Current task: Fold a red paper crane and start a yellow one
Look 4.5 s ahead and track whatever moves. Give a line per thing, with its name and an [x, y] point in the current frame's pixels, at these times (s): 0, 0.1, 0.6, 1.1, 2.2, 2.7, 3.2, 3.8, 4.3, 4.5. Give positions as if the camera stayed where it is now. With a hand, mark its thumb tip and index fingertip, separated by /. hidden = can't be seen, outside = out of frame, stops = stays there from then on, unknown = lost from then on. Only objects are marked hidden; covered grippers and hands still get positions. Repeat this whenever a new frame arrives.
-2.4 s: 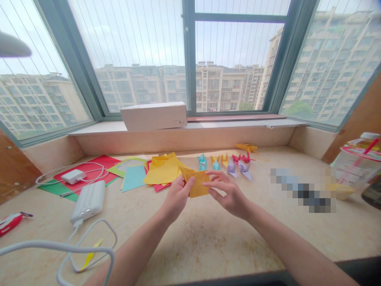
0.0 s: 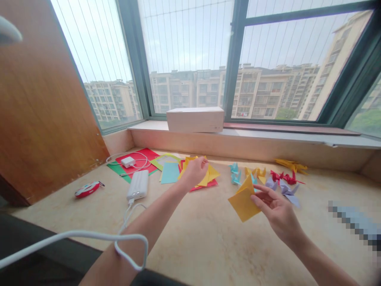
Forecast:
folded yellow origami paper: [245, 201] [243, 202] [244, 201] [243, 201] [252, 196] stops
green dotted origami pack card: [165, 160] [165, 160] [165, 160] [161, 153] [236, 173] [233, 179] stops
left hand: [206, 165]/[207, 165] [190, 158]/[188, 157] [161, 162]/[158, 160] [152, 149]/[149, 148] [244, 199]/[246, 189] [245, 207]/[245, 192] stops
right hand: [253, 196]/[251, 187] [252, 198]/[250, 189] [252, 197]/[250, 189] [251, 197]/[250, 189] [261, 191]/[255, 182] [260, 192]/[257, 183] [260, 194]/[259, 191] [260, 195]/[256, 191] [261, 195]/[256, 190] [262, 194]/[258, 185]

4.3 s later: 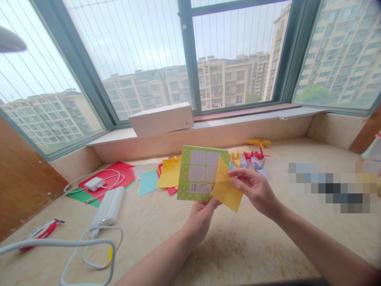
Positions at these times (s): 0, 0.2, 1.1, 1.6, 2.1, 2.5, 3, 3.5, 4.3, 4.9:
folded yellow origami paper: [226, 187] [226, 186] [230, 167] [228, 166] [229, 165] [228, 169] [236, 167] [234, 171] [229, 174] [232, 170]
left hand: [221, 195]/[221, 179] [220, 195]/[221, 180] [214, 189]/[212, 177] stops
right hand: [232, 180]/[228, 176] [232, 179]/[229, 171] [239, 174]/[238, 175] [238, 174]/[233, 172] [237, 174]/[232, 167] [234, 176]/[231, 170] [240, 172]/[241, 167] [240, 173]/[238, 174] [237, 178]/[233, 177] [237, 176]/[235, 170]

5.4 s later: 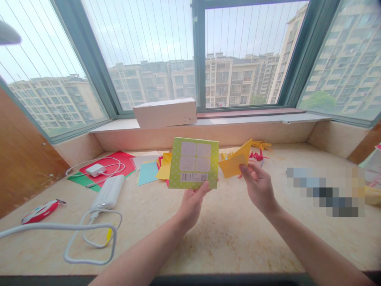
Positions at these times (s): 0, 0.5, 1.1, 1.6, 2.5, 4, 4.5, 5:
folded yellow origami paper: [236, 162] [229, 167] [229, 168] [228, 169] [228, 168] [228, 170] stops
green dotted origami pack card: [194, 163] [191, 165] [190, 165] [191, 165] [190, 165] [185, 167] stops
right hand: [241, 166]/[237, 169] [236, 168]/[234, 163] [236, 168]/[235, 160] [234, 170]/[236, 165] [238, 172]/[231, 168] [236, 175]/[229, 174] stops

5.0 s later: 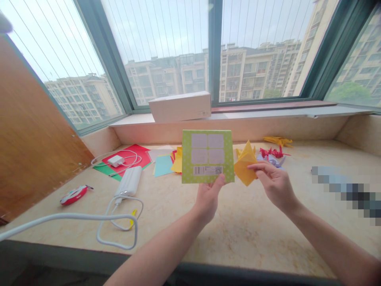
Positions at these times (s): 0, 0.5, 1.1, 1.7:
folded yellow origami paper: [246, 165] [244, 168] [242, 164] [233, 174]
green dotted origami pack card: [208, 156] [166, 148] [164, 149] [161, 151]
left hand: [223, 175]/[222, 164] [175, 153]/[174, 153] unknown
right hand: [256, 170]/[248, 170] [255, 172]/[247, 173] [254, 169]/[245, 169] [247, 182]/[233, 172]

